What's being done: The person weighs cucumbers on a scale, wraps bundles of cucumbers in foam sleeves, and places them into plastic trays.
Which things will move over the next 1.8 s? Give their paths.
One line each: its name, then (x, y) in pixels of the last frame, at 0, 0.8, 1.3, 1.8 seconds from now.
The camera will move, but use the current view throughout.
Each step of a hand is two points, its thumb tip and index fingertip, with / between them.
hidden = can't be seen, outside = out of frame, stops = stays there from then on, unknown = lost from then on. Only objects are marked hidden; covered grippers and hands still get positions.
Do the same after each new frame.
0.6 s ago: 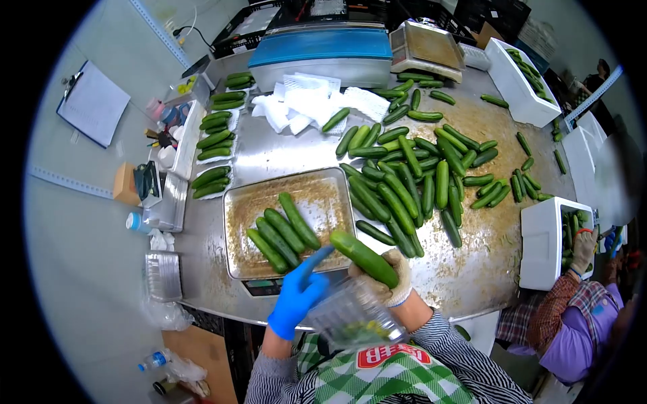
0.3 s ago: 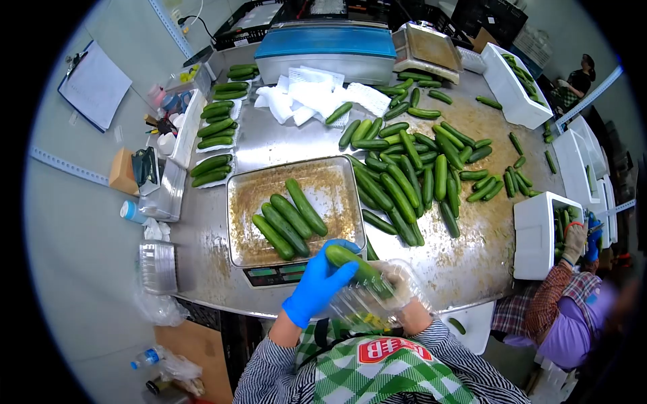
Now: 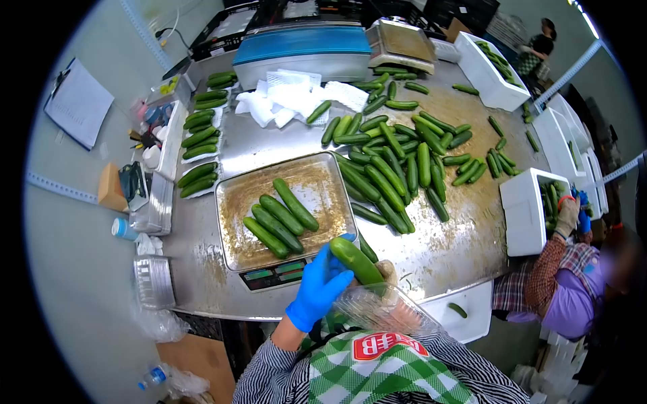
clear plastic tray: (386, 311) (428, 318) (451, 259) (465, 244)
thick green cucumber: (357, 264) (430, 139) (430, 139) (428, 123)
left hand: (351, 275)/(346, 235) (416, 319)/(418, 306) (443, 265)/(440, 263) (455, 247)/(447, 249)
right hand: (381, 264)/(349, 265) (458, 274)/(456, 267) (491, 171)/(501, 177) (432, 144)/(431, 140)

